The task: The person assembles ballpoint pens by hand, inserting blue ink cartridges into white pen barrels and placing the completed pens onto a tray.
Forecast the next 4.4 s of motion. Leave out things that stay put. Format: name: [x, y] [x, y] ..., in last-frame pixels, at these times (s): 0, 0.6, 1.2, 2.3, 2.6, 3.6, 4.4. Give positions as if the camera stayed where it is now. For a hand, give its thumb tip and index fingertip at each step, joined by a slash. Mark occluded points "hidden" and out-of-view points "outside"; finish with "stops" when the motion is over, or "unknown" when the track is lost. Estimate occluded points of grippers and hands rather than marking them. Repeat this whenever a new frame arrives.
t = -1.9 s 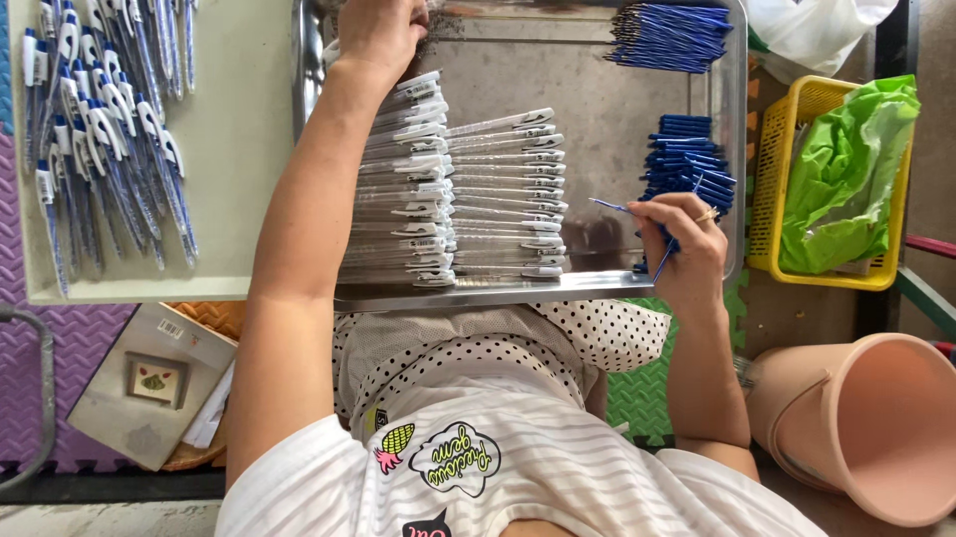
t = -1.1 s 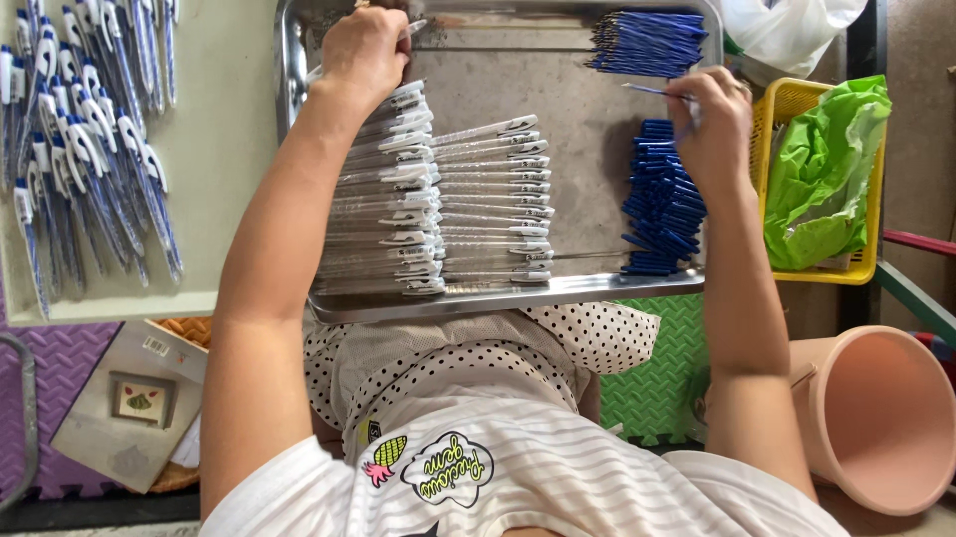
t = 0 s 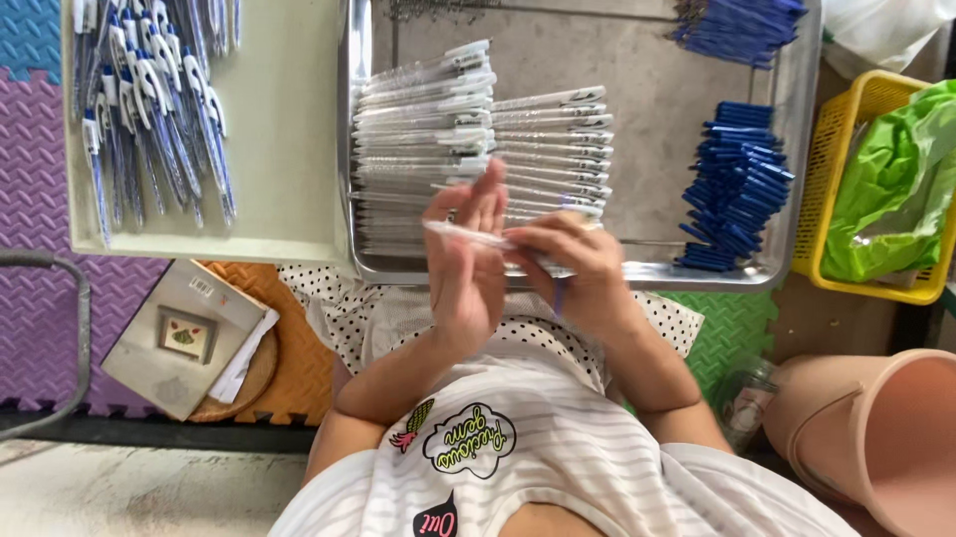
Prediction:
blue ink refill: [559, 295] [607, 261] [675, 251] [617, 238] [673, 298] [593, 389] [645, 316]
clear pen barrel with white clip: [475, 236] [554, 225] [554, 214] hidden hidden hidden hidden
clear pen barrel with white clip: hidden hidden [206, 119] [535, 302] [516, 301] [506, 312] [523, 294]
blue pen plunger: hidden hidden hidden [536, 243] [505, 251] [492, 298] [533, 264]
left hand: [442, 242]/[448, 192] [188, 220]/[110, 220] [221, 153]/[182, 115] [545, 328]/[542, 281] [529, 325]/[517, 279] [524, 323]/[506, 291] [530, 316]/[527, 288]
right hand: [519, 247]/[517, 228] [581, 232]/[584, 212] [705, 260]/[656, 217] [587, 247]/[583, 240] [591, 303]/[630, 292] [515, 325]/[518, 339] [613, 288]/[590, 248]

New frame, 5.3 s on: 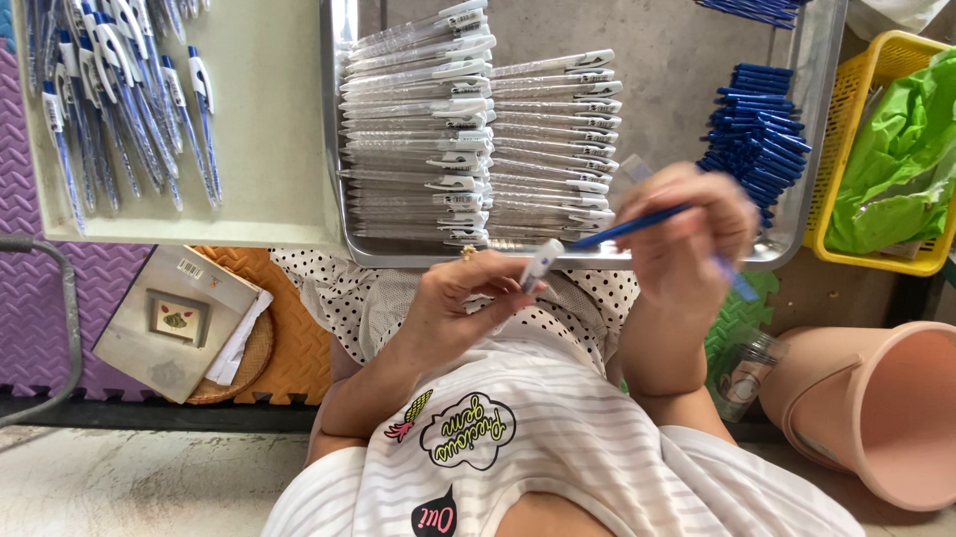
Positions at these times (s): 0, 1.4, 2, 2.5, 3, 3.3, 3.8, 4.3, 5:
blue ink refill: [714, 261] [621, 249] [629, 241] [614, 260] [623, 259] [670, 239] [672, 242] [770, 40] [695, 48]
clear pen barrel with white clip: [533, 276] [554, 245] [463, 215] [532, 241] [529, 231] [443, 30] [423, 50] [392, 82] [360, 180]
blue ink refill: hidden [527, 266] [592, 201] [607, 239] [563, 229] [615, 207] [620, 209] [729, 7] hidden
left hand: [536, 301]/[543, 266] [512, 269]/[530, 228] [433, 230]/[447, 208] [537, 239]/[546, 224] [528, 226]/[532, 222] [467, 39]/[469, 45] outside outside [313, 147]/[325, 121]
right hand: [685, 214]/[655, 205] [571, 230]/[568, 209] [596, 206]/[577, 199] [576, 240]/[570, 223] [580, 229]/[572, 225] [621, 214]/[621, 206] [630, 216]/[629, 206] [753, 15]/[749, 5] [726, 5]/outside

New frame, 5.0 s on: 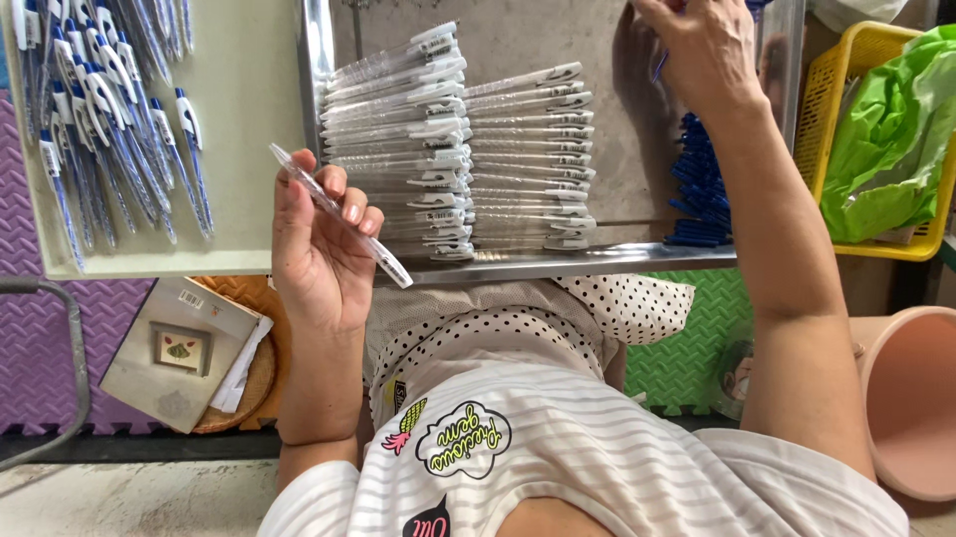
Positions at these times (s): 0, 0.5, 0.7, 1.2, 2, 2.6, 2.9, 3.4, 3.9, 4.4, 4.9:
blue ink refill: [660, 64] [598, 209] [565, 287] [585, 233] [703, 239] [638, 307] [581, 374] [570, 384] [561, 376] [553, 386] [605, 327]
clear pen barrel with white clip: [342, 216] [424, 235] [479, 246] [525, 197] stops
clear pen barrel with white clip: [196, 161] [196, 161] [196, 161] [196, 161] [200, 149] [467, 286] [471, 291] [473, 293] [462, 289] [465, 288] [474, 278]
blue pen plunger: [179, 92] [179, 92] [179, 92] [179, 92] [178, 93] [439, 225] [445, 264] [453, 270] [439, 274] [445, 271] [457, 228]
left hand: [297, 188]/[308, 163] [400, 225]/[396, 199] [456, 258]/[446, 221] [131, 304]/[55, 297] [207, 160]/[179, 120] [467, 301]/[460, 242] [480, 310]/[474, 258] [479, 311]/[468, 271] [475, 306]/[459, 266] [478, 302]/[461, 266] [473, 300]/[474, 259]
right hand: [685, 22]/outside [559, 200]/[551, 198] [512, 259]/[503, 244] [558, 207]/[554, 181] [719, 214]/[660, 205] [542, 315]/[555, 306] [489, 321]/[497, 331] [485, 318]/[485, 332] [472, 319]/[474, 330] [475, 311]/[470, 325] [535, 295]/[523, 287]

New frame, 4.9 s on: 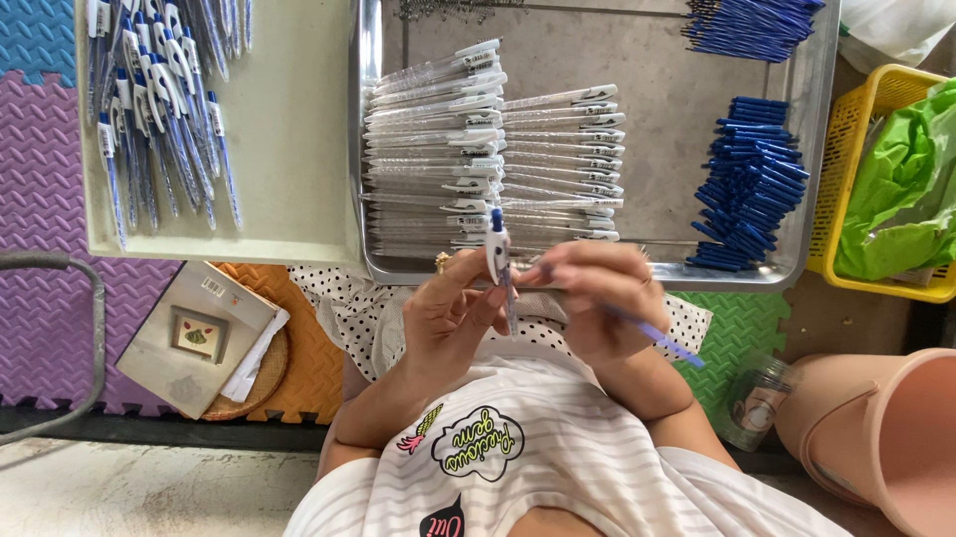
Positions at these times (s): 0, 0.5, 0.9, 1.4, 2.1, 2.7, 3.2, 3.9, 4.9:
blue ink refill: [635, 324] [614, 249] [639, 247] [797, 254] [784, 291] [696, 330] [713, 291] [649, 294] [656, 281]
clear pen barrel with white clip: [503, 273] [539, 306] [541, 313] [533, 304] [526, 300] [599, 277] [625, 256] [564, 250] [568, 252]
blue pen plunger: [496, 219] [535, 233] [572, 245] [722, 180] [764, 248] hidden hidden hidden hidden
blue ink refill: [508, 291] [535, 320] [537, 326] [529, 321] [526, 317] [603, 276] [607, 253] [454, 215] [580, 253]
left hand: [501, 295]/[505, 255] [548, 334]/[547, 265] [548, 332]/[557, 277] [538, 327]/[550, 279] [533, 319]/[540, 268] [532, 265]/[532, 263] [520, 247]/[530, 232] [451, 220]/[458, 194] [539, 261]/[552, 251]
right hand: [566, 290]/[556, 280] [551, 238]/[559, 241] [583, 220]/[559, 233] [774, 196]/[756, 187] [768, 252]/[784, 240] [657, 291]/[636, 274] [687, 273]/[672, 254] [591, 265]/[592, 250] [605, 246]/[599, 245]

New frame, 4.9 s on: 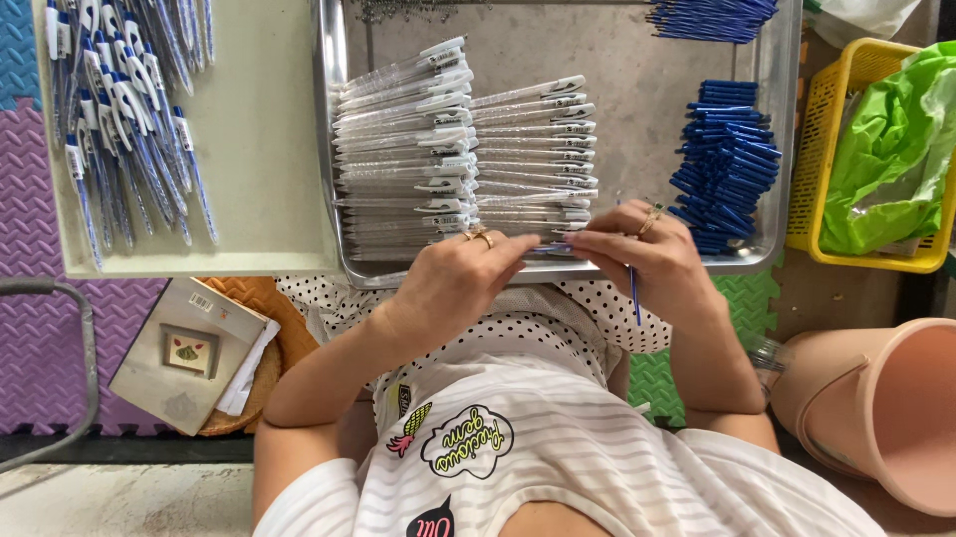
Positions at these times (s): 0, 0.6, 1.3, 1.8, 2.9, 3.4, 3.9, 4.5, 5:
blue ink refill: [632, 272] [774, 74] [685, 171] [587, 198] [532, 16] [567, 229] [586, 214] [671, 185] [741, 210]
clear pen barrel with white clip: [545, 248] [477, 187] [481, 234] [491, 149] [411, 192] [449, 186] [529, 181] stops
blue ink refill: [556, 248] [751, 34] hidden hidden hidden hidden hidden hidden hidden
left hand: [517, 258]/[529, 247] [478, 204]/[498, 153] [503, 218]/[533, 165] [499, 166]/[502, 152] [421, 211]/[430, 199] [475, 205]/[475, 194] [207, 223]/[171, 202] [179, 42]/outside [128, 5]/outside
right hand: [580, 240]/[574, 239] [771, 36]/[764, 28] [662, 128]/[610, 100] [537, 192]/[524, 177] outside [492, 206]/[482, 181] [557, 194]/[552, 177] [633, 167]/[630, 138] [678, 202]/[669, 183]

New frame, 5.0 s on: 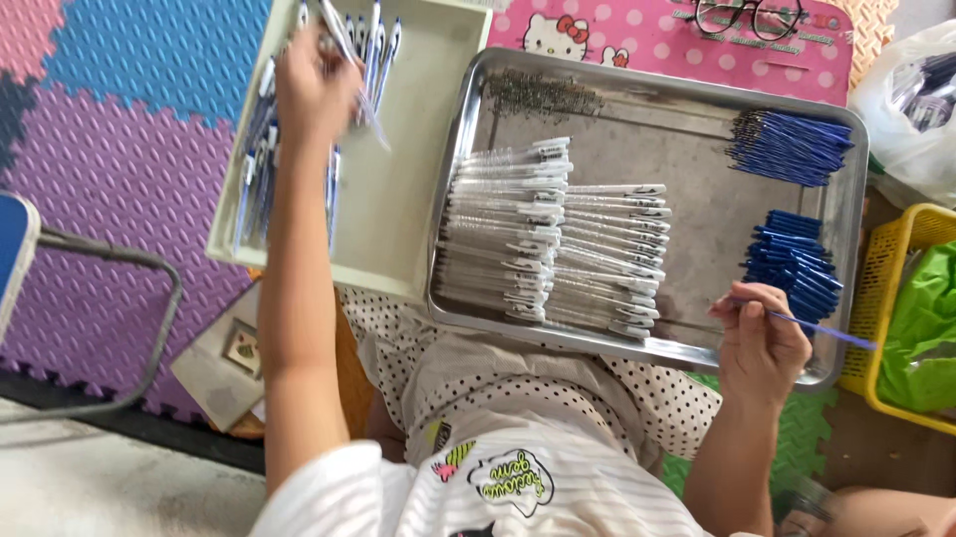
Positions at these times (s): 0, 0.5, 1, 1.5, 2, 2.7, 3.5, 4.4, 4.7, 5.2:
blue ink refill: [804, 322] [703, 367] [654, 383] [643, 405] [720, 378] [677, 333] [818, 384] [657, 348] [663, 357] [674, 357]
clear pen barrel with white clip: [353, 67] [540, 336] [557, 340] [553, 328] [559, 335] [584, 341] [534, 343] [566, 273] [554, 258] [526, 234]
blue pen plunger: hidden [557, 261] [563, 284] [556, 296] [574, 292] [614, 303] [790, 339] hidden hidden hidden
blue ink refill: hidden [536, 350] [556, 354] [556, 353] [556, 352] [576, 352] [526, 350] [601, 295] [614, 319] [618, 306]
left hand: [346, 74]/[349, 36] [533, 345]/[547, 278] [548, 352]/[553, 293] [544, 343]/[546, 301] [555, 350]/[563, 307] [576, 370]/[588, 323] [534, 359]/[547, 322] [561, 276]/[561, 265] [547, 252]/[549, 247] [529, 230]/[525, 226]
right hand: [744, 303]/[737, 286] [604, 357]/[633, 357] [567, 342]/[578, 353] [568, 336]/[566, 350] [680, 338]/[645, 289] [607, 305]/[604, 294] [809, 345]/[818, 338] [607, 312]/[602, 301] [613, 321]/[611, 314] [626, 314]/[626, 307]

